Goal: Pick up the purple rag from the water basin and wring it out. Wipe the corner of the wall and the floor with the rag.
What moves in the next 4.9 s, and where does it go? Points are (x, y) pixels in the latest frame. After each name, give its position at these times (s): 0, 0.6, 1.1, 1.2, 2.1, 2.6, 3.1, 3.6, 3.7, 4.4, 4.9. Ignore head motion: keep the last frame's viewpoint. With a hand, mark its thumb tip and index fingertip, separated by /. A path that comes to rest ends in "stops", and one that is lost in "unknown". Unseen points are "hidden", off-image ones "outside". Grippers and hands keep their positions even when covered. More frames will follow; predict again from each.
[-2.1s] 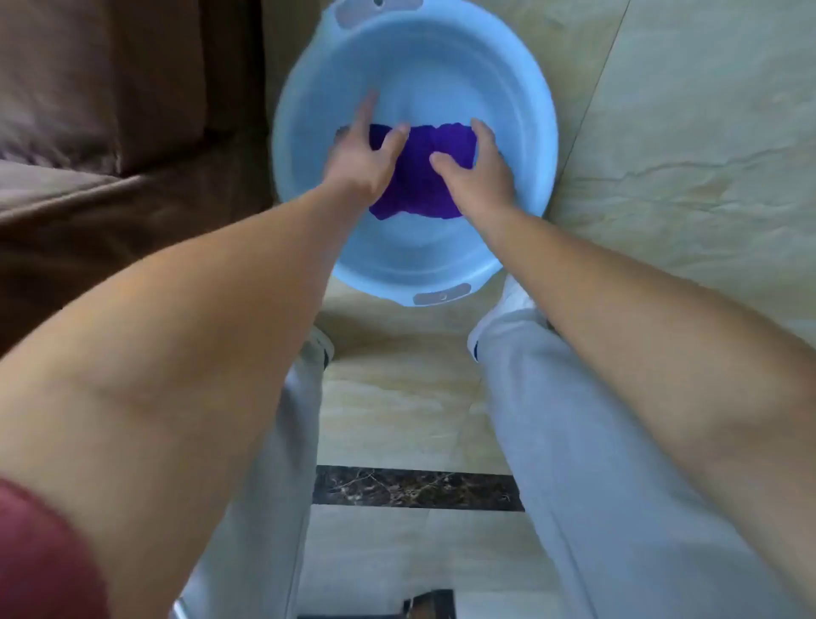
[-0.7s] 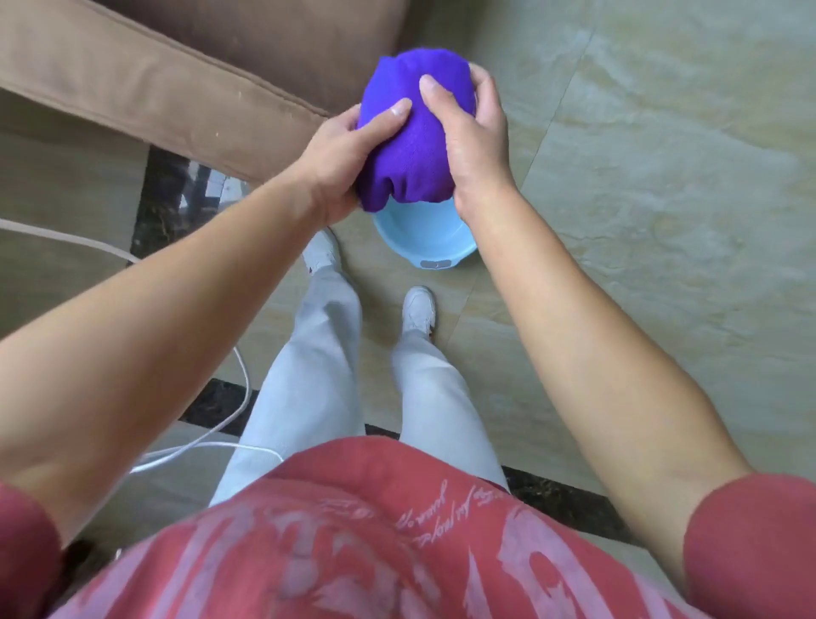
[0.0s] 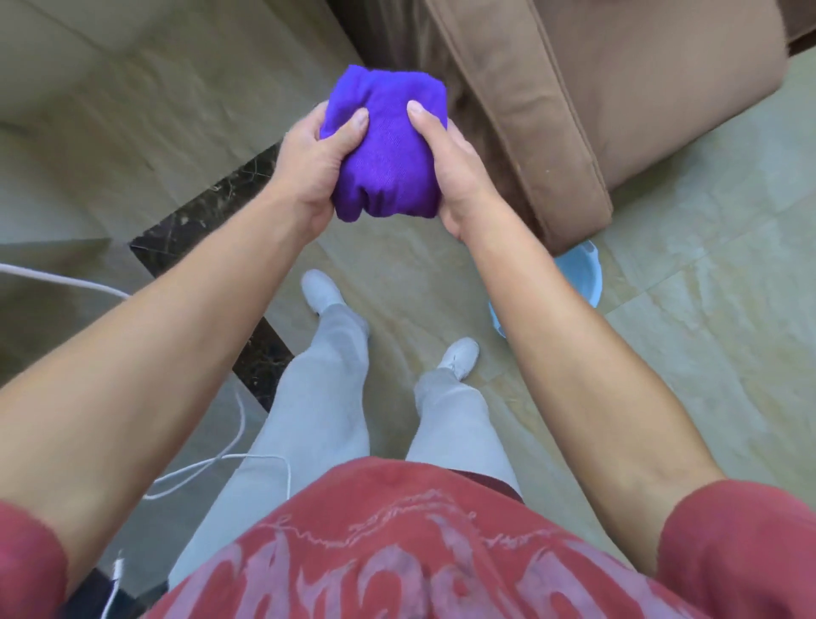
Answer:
purple rag: (386, 143) outside (246, 5) (249, 13) outside (193, 35) outside (141, 71) (123, 89) (54, 138) (79, 169)
left hand: (370, 126)/(372, 117) outside (226, 6)/(221, 7) (230, 13)/(225, 13) (233, 97)/(201, 63) (210, 123)/(178, 99) (209, 148)/(180, 130) (166, 171)/(132, 167) (163, 183)/(130, 181) (175, 194)/(127, 189) (166, 199)/(127, 187)
right hand: (404, 111)/(403, 114) outside outside outside outside (195, 59)/(186, 44) outside (151, 96)/(131, 73) (136, 109)/(113, 89) (76, 157)/(49, 141) (100, 179)/(75, 173)

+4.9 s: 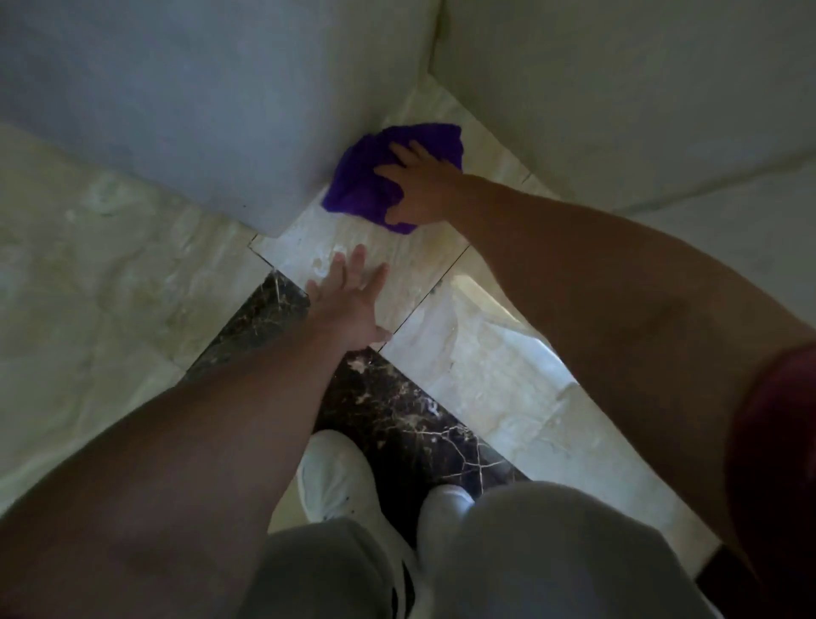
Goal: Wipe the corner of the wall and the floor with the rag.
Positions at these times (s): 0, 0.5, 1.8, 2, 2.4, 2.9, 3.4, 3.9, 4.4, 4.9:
purple rag: (389, 174) (416, 127) (205, 258) (167, 222) (106, 174) (25, 108) outside outside outside outside
left hand: (387, 337)/(384, 259) (342, 325)/(318, 282) (212, 358)/(147, 323) (176, 352)/(103, 317) (113, 322)/(50, 284) (14, 274)/outside outside outside outside outside
right hand: (383, 215)/(379, 160) (390, 180)/(398, 117) (212, 293)/(195, 256) (174, 258)/(159, 220) (106, 210)/(97, 171) (32, 152)/(19, 103) outside outside outside outside

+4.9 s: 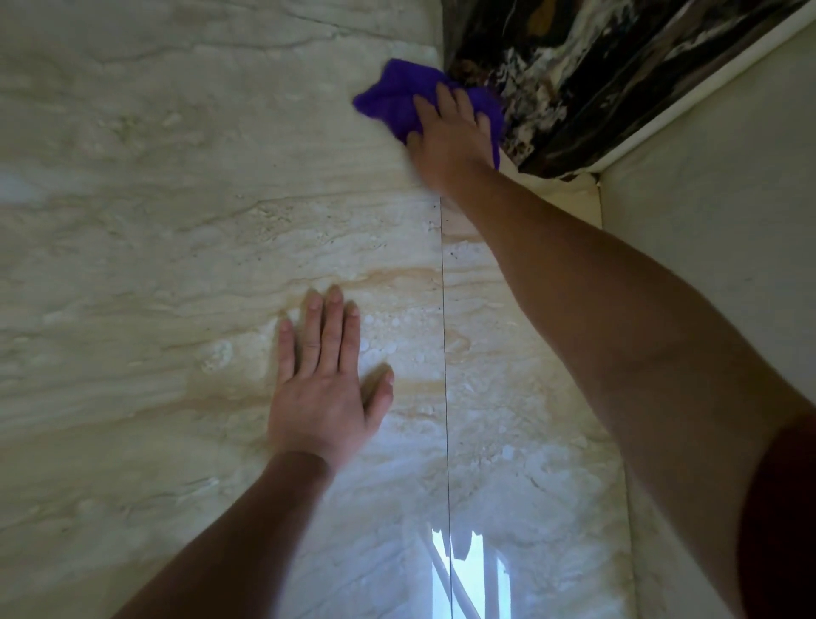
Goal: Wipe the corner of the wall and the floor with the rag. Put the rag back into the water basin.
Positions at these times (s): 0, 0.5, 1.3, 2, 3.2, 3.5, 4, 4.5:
purple rag: (430, 109) (563, 194) (576, 443) hidden hidden hidden hidden hidden
left hand: (385, 367)/(342, 303) (381, 365)/(343, 302) (377, 400)/(337, 344) unknown
right hand: (415, 129)/(422, 94) (555, 228)/(566, 203) (571, 494)/(573, 446) unknown

